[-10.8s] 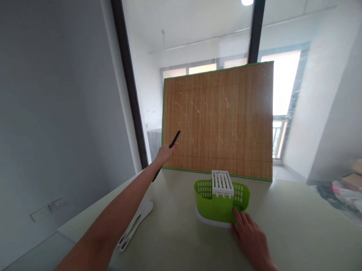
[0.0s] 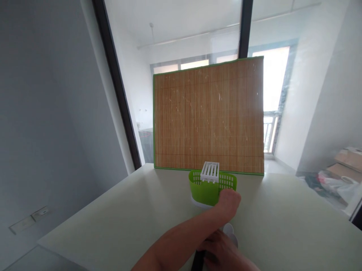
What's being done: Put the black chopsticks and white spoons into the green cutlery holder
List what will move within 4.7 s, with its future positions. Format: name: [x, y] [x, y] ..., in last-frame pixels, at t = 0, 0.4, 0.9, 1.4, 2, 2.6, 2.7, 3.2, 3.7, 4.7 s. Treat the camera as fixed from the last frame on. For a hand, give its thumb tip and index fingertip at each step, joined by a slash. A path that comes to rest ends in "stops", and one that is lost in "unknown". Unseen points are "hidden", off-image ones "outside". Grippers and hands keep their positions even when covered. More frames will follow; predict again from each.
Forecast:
pair of black chopsticks: hidden hidden [204, 238] [209, 238] [206, 240] [204, 237] [197, 238] [183, 213] [184, 212] [198, 163]
left hand: [233, 201]/[234, 202] [217, 202]/[216, 200] [202, 254]/[198, 242] [209, 252]/[204, 242] [199, 246]/[202, 243] [199, 243]/[200, 242] [196, 238]/[196, 239] [184, 209]/[184, 212] [184, 215]/[187, 214] [199, 164]/[198, 165]
right hand: [211, 262]/[197, 255] [219, 263]/[204, 249] [220, 249]/[216, 251] [220, 249]/[215, 249] [219, 248]/[214, 248] [216, 251]/[209, 249] [215, 252]/[206, 244] [206, 264]/[203, 264] [209, 259]/[209, 262] [213, 246]/[213, 248]

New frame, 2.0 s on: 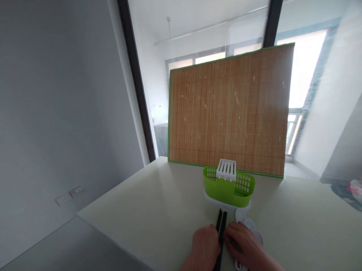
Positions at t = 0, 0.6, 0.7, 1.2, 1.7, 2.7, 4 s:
pair of black chopsticks: [218, 233] [217, 231] [210, 230] [197, 205] [198, 204] [213, 159] [221, 170]
left hand: [212, 238]/[213, 236] [211, 235]/[212, 234] [209, 230]/[209, 231] [199, 201]/[198, 204] [198, 207]/[201, 207] [213, 160]/[212, 161] [220, 172]/[220, 170]
right hand: [232, 243]/[226, 242] [229, 246]/[221, 242] [228, 246]/[219, 237] [218, 256]/[216, 255] [221, 252]/[221, 254] [225, 240]/[225, 242] [226, 239]/[224, 239]

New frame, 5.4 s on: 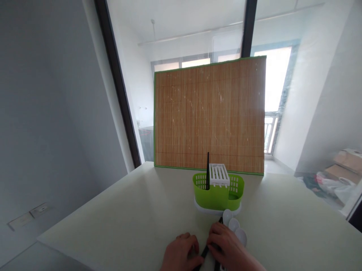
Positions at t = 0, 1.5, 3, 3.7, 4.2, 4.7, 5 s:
pair of black chopsticks: [208, 247] [206, 224] [195, 158] [206, 172] stops
pair of black chopsticks: [216, 253] [216, 253] [216, 253] [216, 253] [216, 253] [202, 244] [187, 236]
left hand: [199, 263]/[197, 254] [192, 246]/[195, 246] [197, 152]/[196, 150] [207, 169]/[208, 169] [199, 204]/[199, 198] unknown
right hand: [212, 247]/[209, 249] [201, 232]/[198, 228] [210, 228]/[207, 231] [206, 239]/[203, 243] [213, 222]/[210, 222] [212, 224]/[209, 225] [206, 233]/[208, 240]

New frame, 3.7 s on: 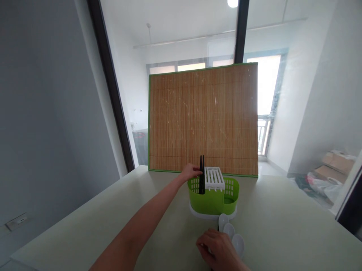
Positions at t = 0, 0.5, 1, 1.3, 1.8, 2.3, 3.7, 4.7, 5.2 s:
pair of black chopsticks: [214, 266] [214, 266] [197, 253] [181, 245] [210, 226] [204, 234] [181, 180] [200, 174] [199, 175]
left hand: [203, 173]/[203, 172] [194, 209]/[195, 203] unknown
right hand: [202, 247]/[199, 251] [209, 228]/[206, 229] [207, 230]/[204, 232] [202, 241]/[203, 248] [204, 235]/[200, 234] [202, 243]/[198, 242] [199, 250]/[196, 247] [200, 255]/[196, 259] [227, 218]/[229, 220]

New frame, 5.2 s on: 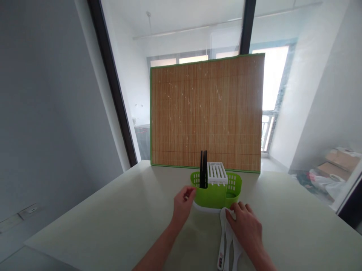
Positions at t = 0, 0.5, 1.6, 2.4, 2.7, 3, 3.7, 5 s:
white spoon: [223, 235] [220, 233] [195, 166] [197, 174] stops
white spoon: [228, 241] [228, 241] [228, 241] [228, 241] [228, 241] [231, 241] [212, 216] [196, 175]
left hand: [195, 191]/[196, 191] [219, 236]/[218, 235] [191, 157]/[190, 155] [197, 169]/[195, 165] [199, 183]/[198, 179] [226, 222]/[222, 218] [209, 199]/[208, 198] [196, 167]/[195, 167]
right hand: [228, 211]/[231, 214] [226, 217]/[227, 218] [213, 216]/[211, 217] [214, 216]/[211, 217] [221, 208]/[218, 210] [227, 206]/[224, 207] [208, 223]/[208, 223] [211, 221]/[208, 223]

